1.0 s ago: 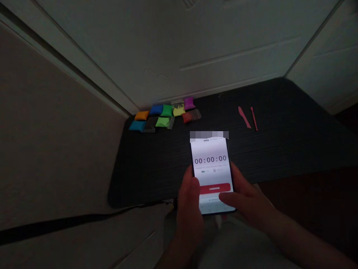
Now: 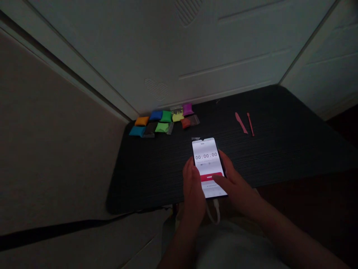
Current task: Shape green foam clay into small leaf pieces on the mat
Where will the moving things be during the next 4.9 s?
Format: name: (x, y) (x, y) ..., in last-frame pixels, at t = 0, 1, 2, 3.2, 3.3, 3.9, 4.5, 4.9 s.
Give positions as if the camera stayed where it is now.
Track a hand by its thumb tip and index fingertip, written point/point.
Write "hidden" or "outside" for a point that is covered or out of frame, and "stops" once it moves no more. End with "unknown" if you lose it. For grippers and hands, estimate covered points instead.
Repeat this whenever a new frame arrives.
smartphone: (209, 167) (209, 167) (205, 165) (189, 165) (189, 164) (190, 164) (190, 166) (191, 167)
left hand: (193, 167)/(195, 157) (196, 165)/(200, 158) (192, 163)/(197, 157) (201, 180)/(176, 158) (203, 180)/(176, 158) (187, 170)/(180, 160) (180, 169)/(178, 160) (179, 170)/(178, 161)
right hand: (215, 175)/(216, 149) (218, 169)/(213, 153) (216, 163)/(210, 152) (208, 165)/(202, 155) (208, 165)/(202, 155) (202, 166)/(197, 156) (200, 169)/(199, 156) (198, 171)/(200, 155)

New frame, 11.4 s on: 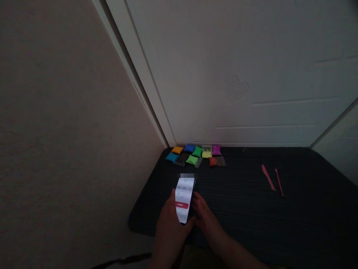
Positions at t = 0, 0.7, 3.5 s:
smartphone: (183, 197) (175, 192) (174, 189)
left hand: (189, 216)/(174, 191) (177, 207)/(166, 186) (176, 197)/(165, 184)
right hand: (200, 200)/(194, 192) (191, 192)/(184, 186) (260, 223)/(252, 218)

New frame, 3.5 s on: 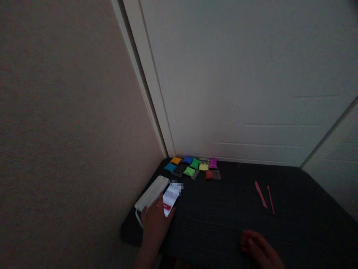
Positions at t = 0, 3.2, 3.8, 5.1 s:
smartphone: (170, 199) (163, 199) stops
bag of light green clay: (190, 172) (190, 172) (188, 170) (215, 176)
bag of red clay: (213, 175) (222, 179) (200, 174) (200, 174)
left hand: (171, 207)/(162, 193) (218, 183)/(218, 177) (206, 177)/(204, 167) (209, 171)/(209, 174)
right hand: (249, 238)/(243, 233) (243, 206)/(240, 206) (233, 192)/(231, 189) (247, 189)/(250, 183)

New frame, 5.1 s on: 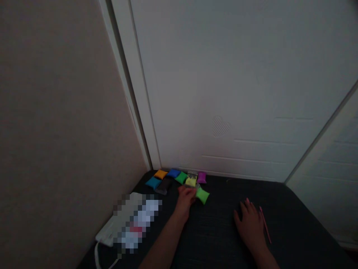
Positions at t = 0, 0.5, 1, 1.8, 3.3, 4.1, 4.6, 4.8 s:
bag of light green clay: (202, 195) (215, 209) (221, 208) (221, 209) (220, 215) (215, 209) (214, 206) (213, 206)
left hand: (196, 190)/(196, 193) (205, 202)/(205, 204) (210, 206)/(213, 205) (210, 207)/(213, 207) (213, 214)/(213, 217) (215, 213)/(213, 216) (217, 217)/(215, 219) (218, 217)/(217, 219)
right hand: (235, 211)/(239, 204) (219, 214)/(217, 208) (226, 210)/(223, 206) (226, 211)/(223, 206) (226, 215)/(223, 208) (217, 224)/(217, 215) (218, 223)/(217, 219) (219, 222)/(217, 218)

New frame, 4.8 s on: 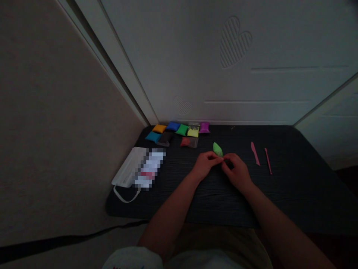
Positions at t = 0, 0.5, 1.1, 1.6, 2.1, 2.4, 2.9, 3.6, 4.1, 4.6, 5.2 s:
bag of light green clay: (218, 150) (220, 151) (219, 152) (219, 152) (218, 152) (220, 149) (220, 153) (222, 152) (223, 161) (220, 159) (221, 158)
left hand: (224, 159)/(221, 161) (223, 161)/(222, 166) (223, 161)/(222, 168) (222, 162)/(220, 168) (221, 162)/(218, 167) (220, 162)/(221, 165) (218, 162)/(222, 160) (222, 162)/(227, 156) (229, 169)/(227, 156) (224, 163)/(222, 155) (227, 165)/(223, 156)
right hand: (224, 163)/(222, 160) (224, 162)/(222, 161) (223, 164)/(223, 164) (223, 164)/(224, 165) (225, 162)/(225, 163) (225, 162)/(224, 160) (227, 161)/(228, 162) (230, 158)/(227, 155) (231, 158)/(230, 159) (229, 163)/(227, 158) (230, 162)/(227, 161)

